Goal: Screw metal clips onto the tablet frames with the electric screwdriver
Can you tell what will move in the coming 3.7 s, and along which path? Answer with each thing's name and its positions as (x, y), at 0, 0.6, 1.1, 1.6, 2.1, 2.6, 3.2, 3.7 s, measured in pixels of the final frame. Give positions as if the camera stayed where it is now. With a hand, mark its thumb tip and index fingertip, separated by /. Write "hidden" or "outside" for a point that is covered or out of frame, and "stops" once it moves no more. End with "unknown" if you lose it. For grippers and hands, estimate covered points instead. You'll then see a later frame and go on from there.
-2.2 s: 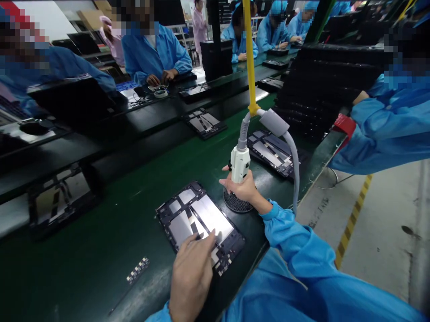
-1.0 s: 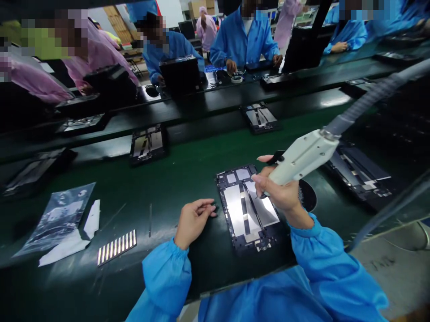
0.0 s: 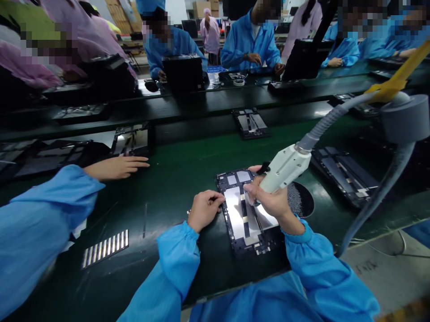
white electric screwdriver: (285, 169) (235, 166) (228, 170) (220, 176) (318, 159) (306, 160) (252, 154) (238, 161)
left hand: (224, 198)/(225, 200) (224, 199)/(222, 199) (222, 199)/(223, 198) (222, 195)/(220, 194) (232, 194)/(216, 189) (225, 194)/(216, 196) (230, 203)/(229, 197) (231, 209)/(220, 207)
right hand: (245, 185)/(251, 169) (207, 184)/(213, 178) (203, 188)/(208, 175) (204, 190)/(210, 181) (286, 165)/(293, 161) (281, 166)/(286, 161) (219, 172)/(224, 160) (208, 179)/(213, 165)

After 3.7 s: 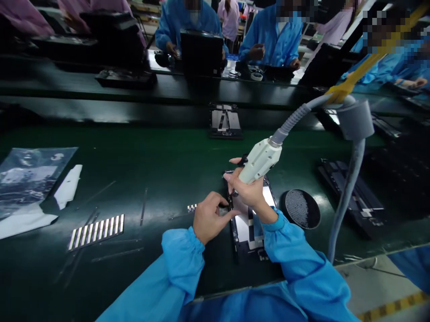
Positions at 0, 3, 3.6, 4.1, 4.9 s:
white electric screwdriver: (260, 161) hidden (270, 167) (347, 180) (329, 178)
black tablet frame with silver panels: (333, 119) hidden hidden (256, 212) (251, 212)

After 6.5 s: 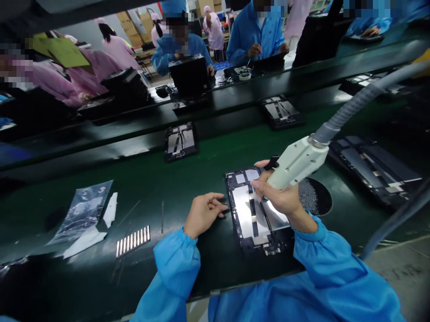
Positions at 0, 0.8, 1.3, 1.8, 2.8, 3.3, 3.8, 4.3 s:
white electric screwdriver: (297, 163) (239, 164) (232, 170) (235, 173) (316, 158) (248, 155) (237, 160) (234, 164)
left hand: (226, 204)/(226, 200) (230, 197)/(231, 197) (228, 195)/(230, 197) (232, 195)/(226, 196) (230, 199)/(225, 198) (235, 207)/(233, 204) stops
right hand: (252, 181)/(258, 165) (217, 184)/(218, 173) (212, 189)/(214, 180) (215, 186)/(220, 174) (289, 166)/(295, 161) (222, 172)/(226, 164) (215, 179)/(217, 168) (213, 182)/(216, 174)

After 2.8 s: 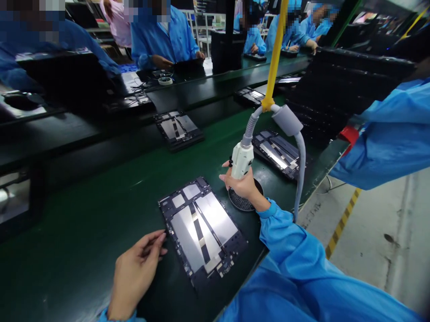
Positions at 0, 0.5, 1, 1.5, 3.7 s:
white electric screwdriver: (241, 161) (167, 181) (159, 189) (156, 196) (195, 187)
left hand: (168, 236)/(165, 234) (177, 242)/(176, 238) (181, 243)/(176, 237) (177, 244)/(173, 240) unknown
right hand: (221, 175)/(226, 168) (135, 216)/(140, 202) (133, 225)/(135, 207) (130, 230)/(133, 218) (199, 200)/(197, 193)

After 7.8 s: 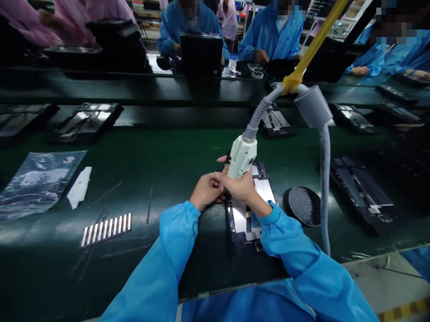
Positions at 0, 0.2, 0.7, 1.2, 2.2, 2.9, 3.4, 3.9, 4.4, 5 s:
white electric screwdriver: (241, 157) (237, 164) (289, 157) (345, 185) (277, 155) (255, 159) (240, 167) (245, 165) (243, 150) (240, 154)
strip of small metal clips: hidden hidden (203, 206) (217, 210) (208, 221) hidden hidden hidden hidden hidden
left hand: (229, 189)/(227, 184) (226, 188)/(225, 185) (201, 211)/(193, 209) (217, 219)/(203, 212) (207, 224)/(199, 225) (207, 209)/(206, 207) (222, 205)/(224, 209) (221, 203)/(222, 205) (211, 200)/(214, 196) (206, 199)/(205, 199)
right hand: (215, 175)/(220, 172) (212, 179)/(214, 173) (242, 174)/(249, 167) (306, 186)/(314, 184) (245, 170)/(247, 158) (222, 174)/(226, 161) (206, 187)/(211, 171) (207, 183)/(212, 166) (214, 166)/(217, 156) (213, 169)/(217, 163)

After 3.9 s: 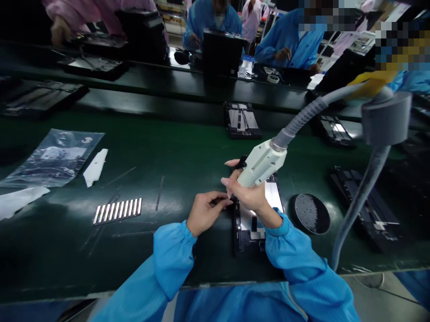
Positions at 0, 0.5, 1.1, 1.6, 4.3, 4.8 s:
white electric screwdriver: (262, 165) (260, 150) (256, 154) (255, 154) (371, 193) (348, 191)
black tablet frame with silver panels: (335, 131) (335, 131) (335, 131) (335, 131) (410, 231) (348, 209)
left hand: (229, 200)/(229, 201) (220, 195)/(223, 192) (217, 193)/(215, 193) (210, 190)/(214, 187) (251, 250)/(273, 232) (284, 243)/(300, 238)
right hand: (223, 177)/(229, 162) (229, 162)/(232, 153) (227, 165)/(232, 160) (226, 165)/(232, 159) (400, 202)/(334, 185) (370, 200)/(319, 182)

